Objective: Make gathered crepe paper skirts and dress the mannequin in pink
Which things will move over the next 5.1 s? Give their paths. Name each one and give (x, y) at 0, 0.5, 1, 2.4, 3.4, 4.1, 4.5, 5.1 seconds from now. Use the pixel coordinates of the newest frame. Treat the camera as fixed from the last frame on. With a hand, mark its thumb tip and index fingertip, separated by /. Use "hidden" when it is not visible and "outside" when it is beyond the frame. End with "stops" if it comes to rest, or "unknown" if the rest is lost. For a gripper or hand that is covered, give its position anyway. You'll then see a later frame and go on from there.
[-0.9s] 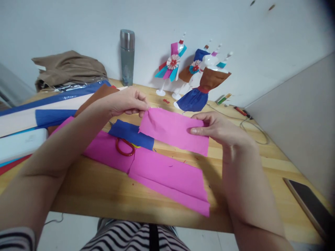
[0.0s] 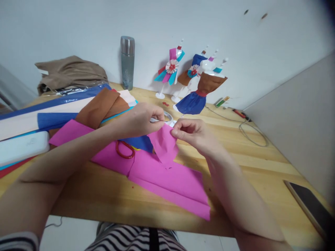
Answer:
small pink crepe paper piece: (164, 144) (171, 144) stops
left hand: (160, 122)/(157, 128) (166, 122)/(164, 126) (166, 122)/(164, 128) (162, 122)/(162, 126) (165, 121)/(164, 124) (166, 123)/(165, 127) (167, 123)/(165, 127) (165, 121)/(162, 125)
right hand: (168, 132)/(175, 136) (169, 126)/(178, 132) (171, 126)/(176, 133) (169, 127)/(177, 133) (169, 126)/(169, 128) (169, 125)/(177, 135) (169, 126)/(177, 135) (170, 125)/(177, 133)

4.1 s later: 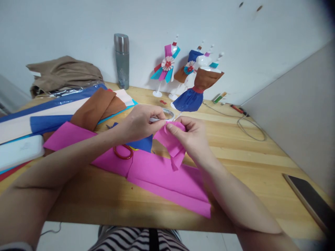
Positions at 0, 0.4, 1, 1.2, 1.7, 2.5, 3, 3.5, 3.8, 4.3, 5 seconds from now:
right hand: (166, 124)/(174, 134) (166, 125)/(174, 134) (167, 123)/(174, 132) (168, 125)/(169, 129) (168, 123)/(172, 128) (167, 125)/(169, 128) (166, 124)/(174, 128) (166, 124)/(173, 115) (163, 123)/(169, 117) (167, 122)/(175, 129) (167, 123)/(170, 130)

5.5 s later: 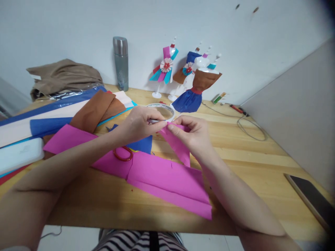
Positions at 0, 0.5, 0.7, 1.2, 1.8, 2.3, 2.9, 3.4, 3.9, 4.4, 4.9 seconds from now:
small pink crepe paper piece: (177, 144) (178, 145) (177, 145) (172, 141) (177, 144) (177, 145) (176, 145) (176, 145) (175, 143) (173, 143) (177, 131)
white tape roll: (160, 113) (161, 114) (160, 114) (161, 116) (161, 117) (162, 117) (162, 117) (162, 117) (163, 117) (162, 118) (165, 102)
left hand: (164, 122)/(158, 130) (165, 124)/(160, 132) (165, 125)/(158, 133) (162, 123)/(158, 129) (165, 125)/(161, 128) (166, 126)/(162, 128) (166, 125)/(161, 129) (166, 125)/(161, 130) (167, 125)/(162, 129) (167, 125)/(167, 125) (166, 124)/(158, 127)
right hand: (165, 124)/(170, 132) (165, 125)/(172, 133) (165, 126)/(174, 132) (168, 124)/(177, 129) (169, 127)/(171, 130) (168, 128)/(168, 132) (169, 127)/(169, 130) (169, 126)/(170, 129) (169, 125)/(176, 127) (167, 126)/(169, 125) (177, 116)/(180, 117)

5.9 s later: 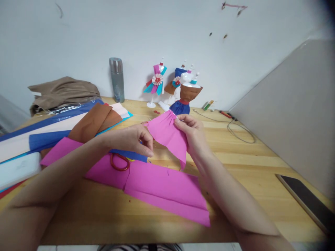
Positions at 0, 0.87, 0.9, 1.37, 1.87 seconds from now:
small pink crepe paper piece: (170, 133) (168, 134) (168, 134) (165, 142) (160, 149)
white tape roll: (164, 107) (162, 109) (162, 109) (160, 117) (155, 124)
left hand: (152, 153)/(147, 153) (146, 129)/(136, 134) (146, 129)/(136, 135) (132, 106)/(126, 117) (152, 127)/(147, 130)
right hand: (172, 121)/(175, 121) (171, 121)/(174, 122) (172, 121)/(174, 122) (166, 127)/(170, 128) (159, 134)/(160, 136)

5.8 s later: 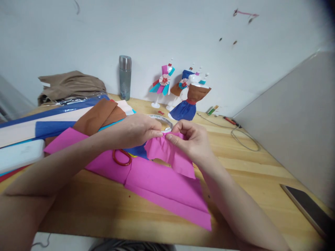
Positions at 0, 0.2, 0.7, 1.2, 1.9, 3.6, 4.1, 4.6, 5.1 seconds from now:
small pink crepe paper piece: (170, 152) (170, 152) (169, 152) (168, 153) (163, 144) (167, 150) (163, 145) (162, 144) (167, 154)
white tape roll: (160, 124) (159, 122) (162, 127) (163, 130) (156, 119) (156, 122) (154, 119) (155, 124) (156, 125)
left hand: (164, 133)/(156, 139) (164, 135)/(153, 141) (158, 131)/(145, 138) (163, 136)/(152, 141) (158, 128)/(145, 134) (162, 133)/(149, 138) (158, 130)/(147, 135) unknown
right hand: (165, 135)/(174, 138) (163, 135)/(181, 138) (166, 137)/(167, 129) (161, 137)/(167, 137) (164, 131)/(170, 130) (163, 136)/(168, 144) (165, 138)/(170, 144) (170, 140)/(168, 143) (165, 136)/(172, 142)

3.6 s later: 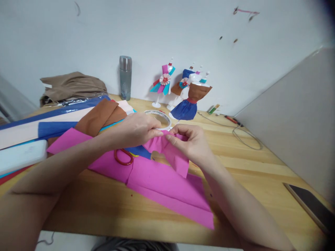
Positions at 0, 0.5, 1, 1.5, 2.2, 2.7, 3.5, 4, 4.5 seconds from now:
small pink crepe paper piece: (169, 149) (165, 144) (164, 143) (169, 153) (169, 152) (167, 152) (162, 147) stops
right hand: (164, 135)/(170, 143) (166, 137)/(171, 142) (172, 139)/(169, 142) (167, 135)/(173, 141) (166, 135)/(173, 138) (164, 138)/(170, 128) (162, 136)/(166, 128) (165, 135)/(173, 142) (166, 136)/(170, 143)

